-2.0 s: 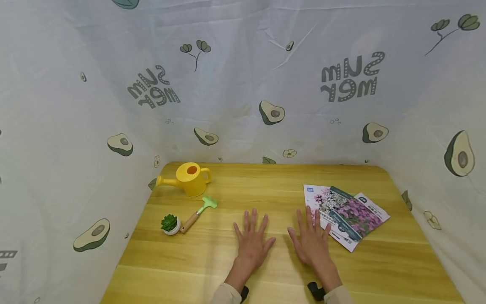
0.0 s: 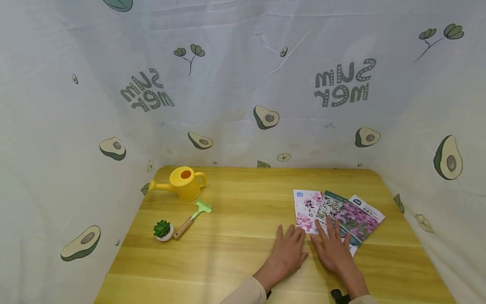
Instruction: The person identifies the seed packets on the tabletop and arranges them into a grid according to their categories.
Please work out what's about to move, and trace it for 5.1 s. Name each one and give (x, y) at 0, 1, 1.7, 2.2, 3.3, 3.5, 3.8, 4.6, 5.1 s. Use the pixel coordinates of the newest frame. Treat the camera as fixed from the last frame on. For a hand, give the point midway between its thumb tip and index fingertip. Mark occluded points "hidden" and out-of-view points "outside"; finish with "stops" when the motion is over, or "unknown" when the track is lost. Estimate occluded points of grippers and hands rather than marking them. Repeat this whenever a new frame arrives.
white seed packet with pink blossoms: (310, 211) (297, 219) (295, 219) (289, 222) (276, 230) (274, 232) (271, 233) (265, 237) (262, 238)
seed packet with purple flowers: (357, 219) (356, 218) (357, 218) (357, 218) (350, 218) (349, 218) (345, 217) (334, 217) (327, 218)
green-edged seed packet with white flowers: (330, 212) (330, 212) (330, 212) (330, 214) (330, 215) (329, 215) (328, 215) (321, 215) hidden
left hand: (317, 243) (307, 242) (309, 230) (302, 232) (288, 242) (286, 243) unknown
right hand: (324, 229) (326, 226) (350, 218) (355, 220) (348, 221) (347, 221) (344, 221) (333, 223) (328, 225)

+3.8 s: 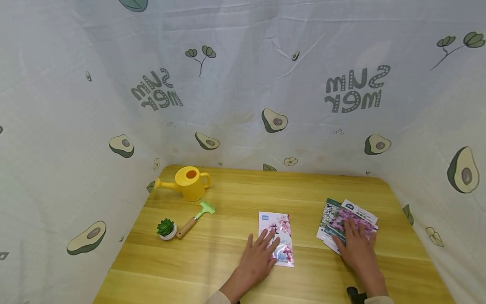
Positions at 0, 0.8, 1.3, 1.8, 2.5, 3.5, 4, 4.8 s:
white seed packet with pink blossoms: (276, 238) (269, 241) (266, 242) (265, 243) (264, 243) (257, 245) (254, 248) (248, 252)
seed packet with purple flowers: (352, 225) (340, 224) (333, 224) (324, 225) (315, 226) (327, 224) (329, 225) (337, 227)
right hand: (351, 228) (339, 230) (334, 232) (326, 234) (319, 236) (329, 238) (335, 236) (345, 232)

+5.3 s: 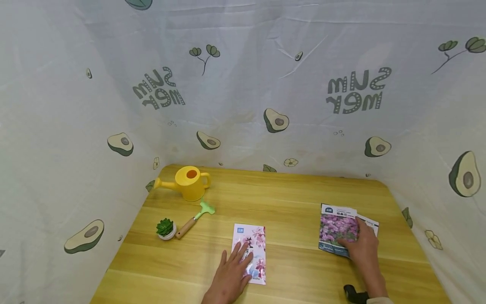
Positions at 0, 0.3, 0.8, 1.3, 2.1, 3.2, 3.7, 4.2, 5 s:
seed packet with purple flowers: (338, 230) (336, 227) (327, 227) (314, 234) (308, 236) (303, 243) (300, 246) (297, 250) (294, 254)
right hand: (360, 230) (359, 229) (350, 231) (336, 238) (314, 236) (306, 244) (303, 247) (300, 252) (297, 256)

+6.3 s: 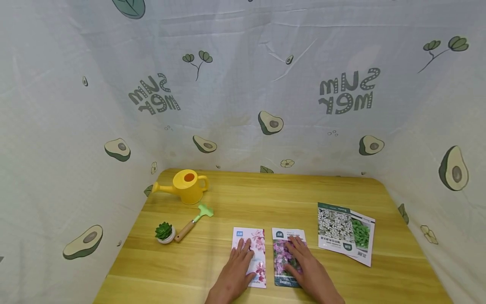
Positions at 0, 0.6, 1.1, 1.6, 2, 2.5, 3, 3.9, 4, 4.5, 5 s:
green-edged seed packet with white flowers: (336, 228) (336, 228) (336, 228) (337, 230) (336, 228) (328, 220) (319, 215) (306, 207) (305, 206) (298, 204) (291, 202)
left hand: (265, 266) (303, 251) (347, 254) (347, 255) (342, 252) (333, 242) (326, 235) (312, 225) (311, 225) (301, 224) (294, 221)
right hand: (294, 256) (355, 231) (363, 235) (365, 235) (365, 235) (366, 235) (365, 235) (361, 238) stops

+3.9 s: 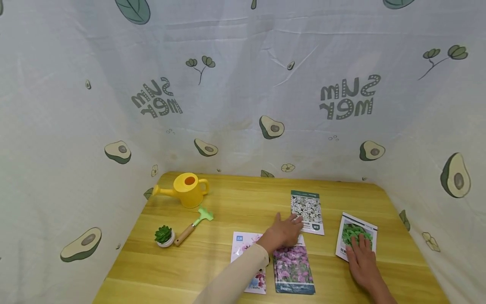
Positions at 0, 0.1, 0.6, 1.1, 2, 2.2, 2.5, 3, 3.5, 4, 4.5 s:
green-edged seed packet with white flowers: (307, 212) (306, 211) (298, 208) (291, 207) (280, 206) (278, 206) (274, 206) (267, 206) (261, 207) (255, 208) (252, 208)
left hand: (313, 230) (311, 230) (302, 228) (295, 226) (283, 225) (281, 224) (277, 225) (270, 223) (263, 224) (257, 227) (253, 227)

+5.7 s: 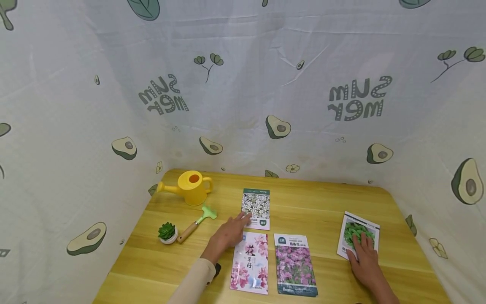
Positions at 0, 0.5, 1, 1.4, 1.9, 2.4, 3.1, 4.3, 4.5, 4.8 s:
white seed packet with green leaves: (358, 238) (354, 234) (350, 230) (346, 226) (341, 222) (334, 219) (325, 214) (307, 208) (305, 207) (301, 208)
right hand: (363, 244) (359, 240) (354, 236) (350, 234) (344, 229) (338, 225) (328, 220) (311, 214) (309, 213) (305, 213)

